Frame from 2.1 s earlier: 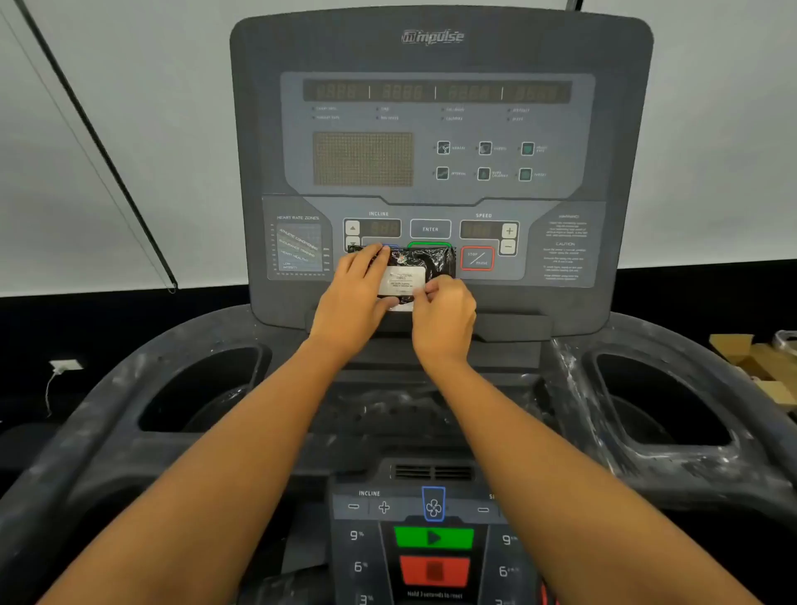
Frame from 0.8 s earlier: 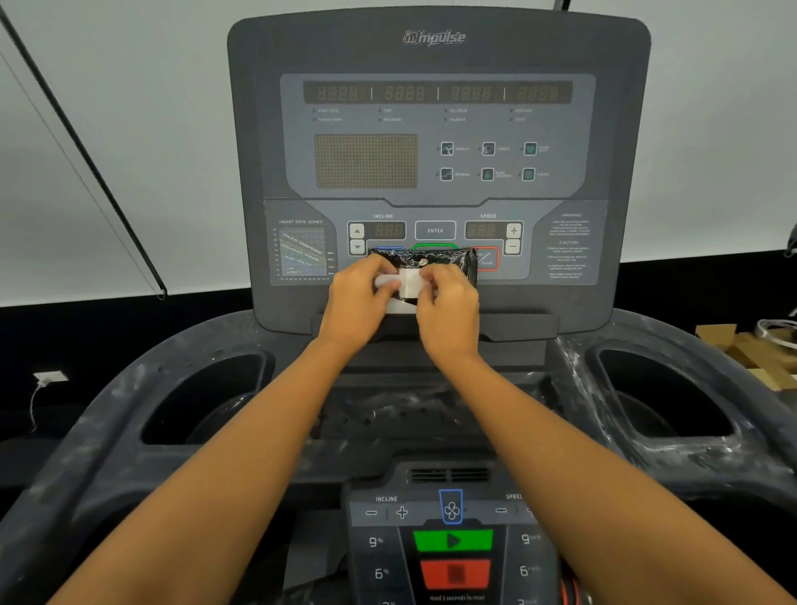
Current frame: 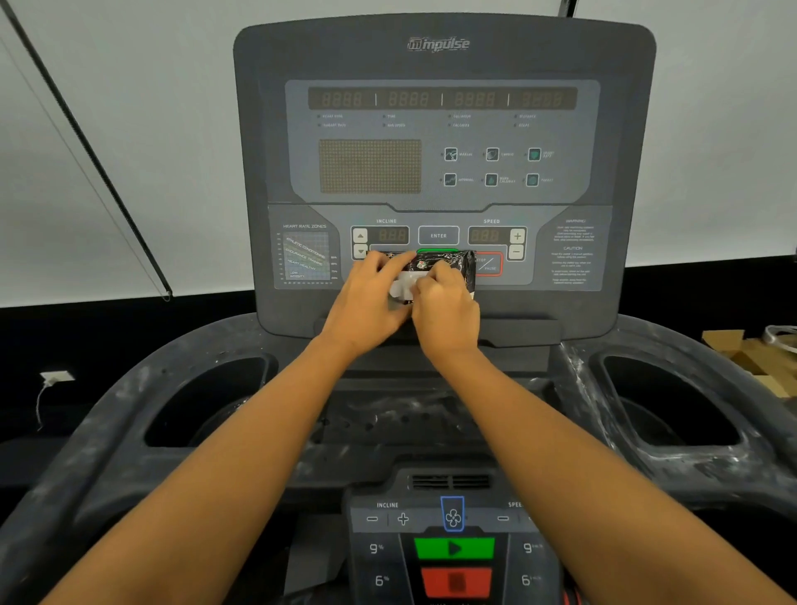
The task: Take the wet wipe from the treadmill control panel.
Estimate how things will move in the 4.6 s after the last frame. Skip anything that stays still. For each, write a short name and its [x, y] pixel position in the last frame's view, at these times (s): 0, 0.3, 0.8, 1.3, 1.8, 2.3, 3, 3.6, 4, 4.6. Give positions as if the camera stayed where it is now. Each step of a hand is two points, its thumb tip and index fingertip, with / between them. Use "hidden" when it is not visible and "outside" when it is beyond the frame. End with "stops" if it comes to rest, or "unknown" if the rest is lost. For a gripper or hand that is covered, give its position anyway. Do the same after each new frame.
white wet wipe: hidden [416, 284] [426, 263] [454, 299] hidden hidden [445, 273] [358, 383] [351, 478] outside
left hand: [409, 299]/[408, 254] [411, 304]/[408, 256] [411, 306]/[406, 259] [419, 338]/[404, 261] [376, 325]/[393, 280] [390, 316]/[399, 274] [416, 262]/[422, 265] [259, 293]/[262, 348] [209, 295]/[250, 324] [344, 366]/[337, 443]
right hand: [423, 313]/[424, 307] [428, 290]/[427, 294] [445, 263]/[442, 270] [439, 291]/[456, 287] [456, 342]/[441, 287] [460, 294]/[454, 280] [449, 269]/[467, 256] [445, 307]/[416, 383] [497, 340]/[583, 583] outside

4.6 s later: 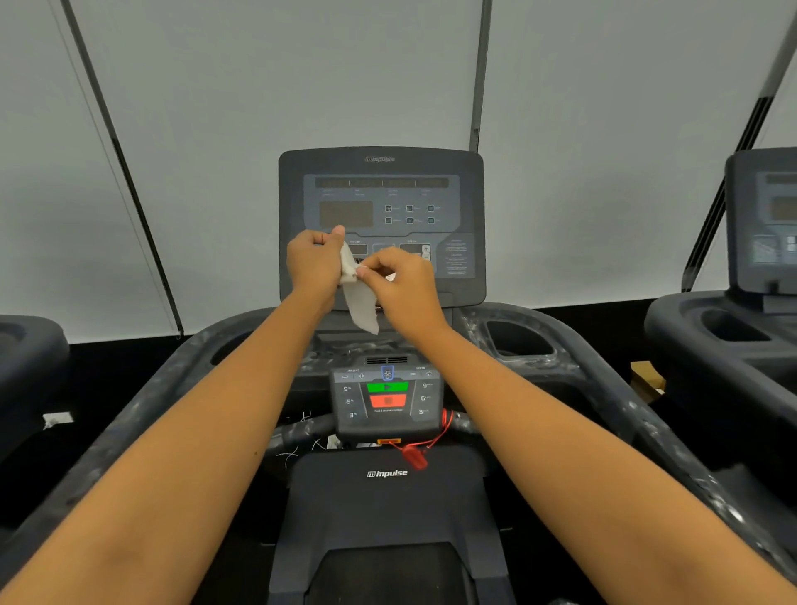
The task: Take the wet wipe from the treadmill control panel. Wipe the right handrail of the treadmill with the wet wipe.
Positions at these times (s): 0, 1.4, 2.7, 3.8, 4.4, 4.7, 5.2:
white wet wipe: [357, 292] [391, 303] [724, 532] outside outside outside outside
left hand: [336, 226]/[334, 243] [362, 275]/[363, 278] [747, 460]/[735, 437] outside outside outside outside
right hand: [363, 273]/[364, 275] [454, 272]/[438, 252] [787, 479]/[793, 517] outside outside outside outside

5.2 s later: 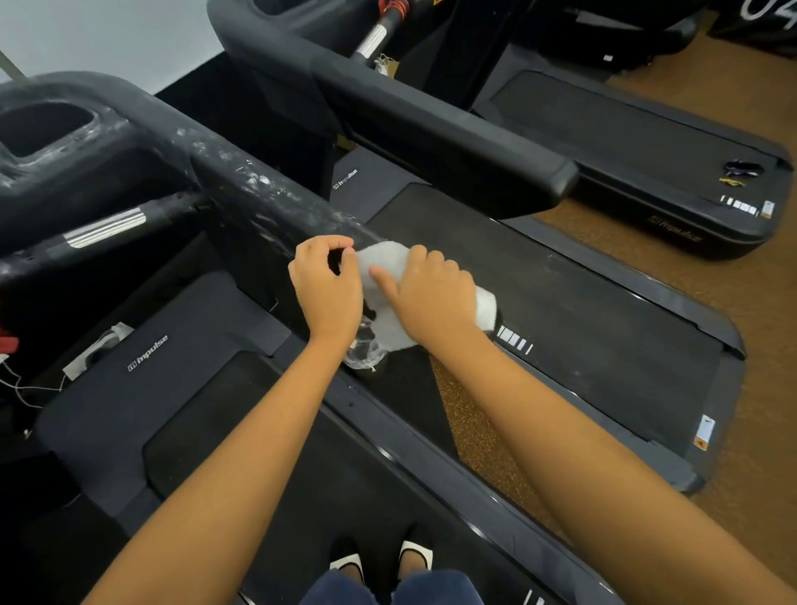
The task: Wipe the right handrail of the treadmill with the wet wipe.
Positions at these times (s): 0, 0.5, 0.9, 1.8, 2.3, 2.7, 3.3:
white wet wipe: [417, 294] [419, 284] [422, 286] [431, 299] [431, 308] [442, 318] [431, 292]
left hand: [346, 251]/[353, 244] [346, 240]/[356, 224] [347, 232]/[356, 209] [347, 235]/[356, 215] [340, 223]/[356, 210] [339, 225]/[356, 210] [335, 214]/[351, 205]
right hand: [383, 274]/[427, 277] [359, 262]/[400, 252] [349, 264]/[402, 255] [382, 270]/[417, 254] [385, 316]/[432, 262] [405, 327]/[464, 302] [441, 250]/[453, 260]

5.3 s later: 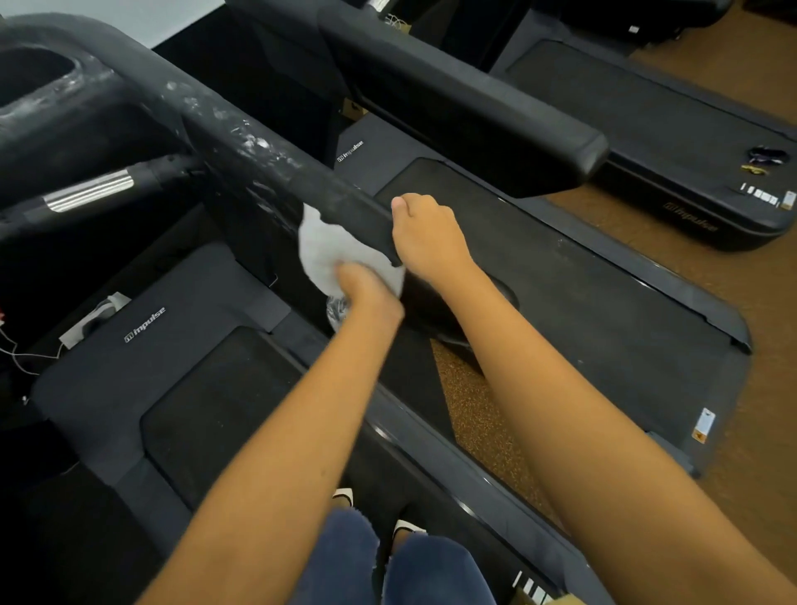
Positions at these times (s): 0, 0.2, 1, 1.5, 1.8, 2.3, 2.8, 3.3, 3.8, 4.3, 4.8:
white wet wipe: hidden [375, 253] [387, 237] [342, 212] [387, 249] [345, 218] [319, 203] [266, 167] [245, 149] [248, 151] [235, 140]

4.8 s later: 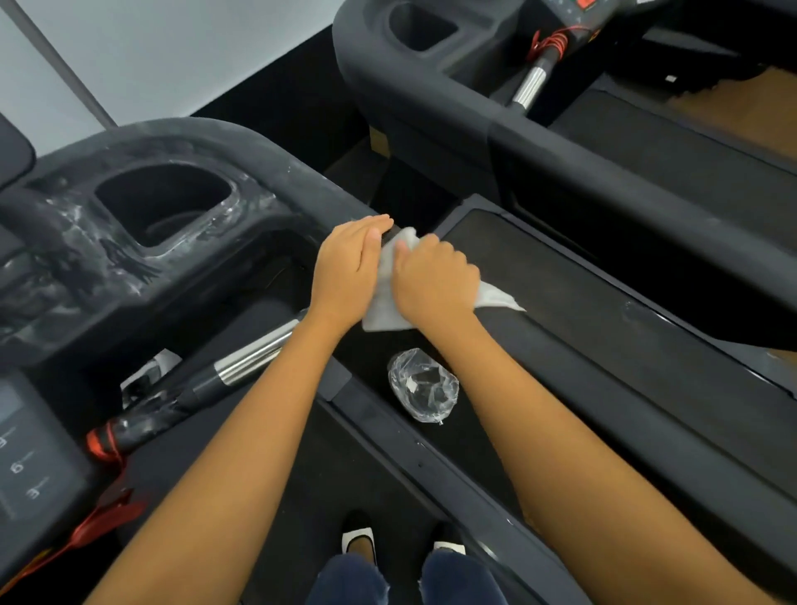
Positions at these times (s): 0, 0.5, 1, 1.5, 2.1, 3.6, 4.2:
white wet wipe: [423, 284] [432, 290] [423, 288] [448, 307] [547, 383] [467, 309] [446, 315]
left hand: [368, 230]/[389, 228] [355, 226]/[372, 213] [355, 230]/[368, 213] [390, 243]/[391, 223] [406, 271]/[400, 245] [437, 320]/[469, 308] [458, 318]/[422, 308]
right hand: [404, 247]/[426, 258] [439, 249]/[448, 259] [391, 267]/[433, 267] [425, 295]/[462, 287] [516, 348]/[550, 349] [478, 331]/[472, 318] [479, 325]/[475, 300]

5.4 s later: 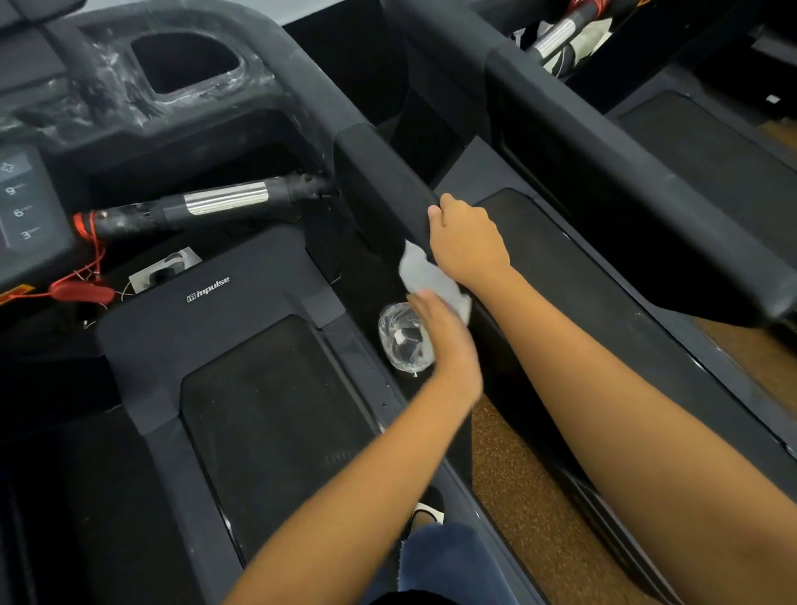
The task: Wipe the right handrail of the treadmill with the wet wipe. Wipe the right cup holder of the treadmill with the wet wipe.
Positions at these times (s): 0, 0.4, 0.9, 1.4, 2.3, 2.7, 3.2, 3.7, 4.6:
white wet wipe: [432, 282] [378, 221] [453, 323] [397, 247] [366, 166] [349, 145] [348, 134] [352, 144] [352, 133]
left hand: [413, 284]/[415, 288] [373, 227]/[376, 232] [434, 305]/[448, 312] [391, 245]/[398, 248] [363, 157]/[387, 177] [322, 112]/[342, 143] [305, 82]/[314, 113] [309, 113]/[310, 120] [304, 163]/[295, 185]
right hand: [437, 204]/[445, 226] [452, 211]/[451, 228] [445, 211]/[440, 229] [442, 207]/[457, 214] [354, 144]/[375, 169] [349, 90]/[347, 108] [360, 79]/[382, 94] [325, 125]/[368, 103] [308, 107]/[352, 106]

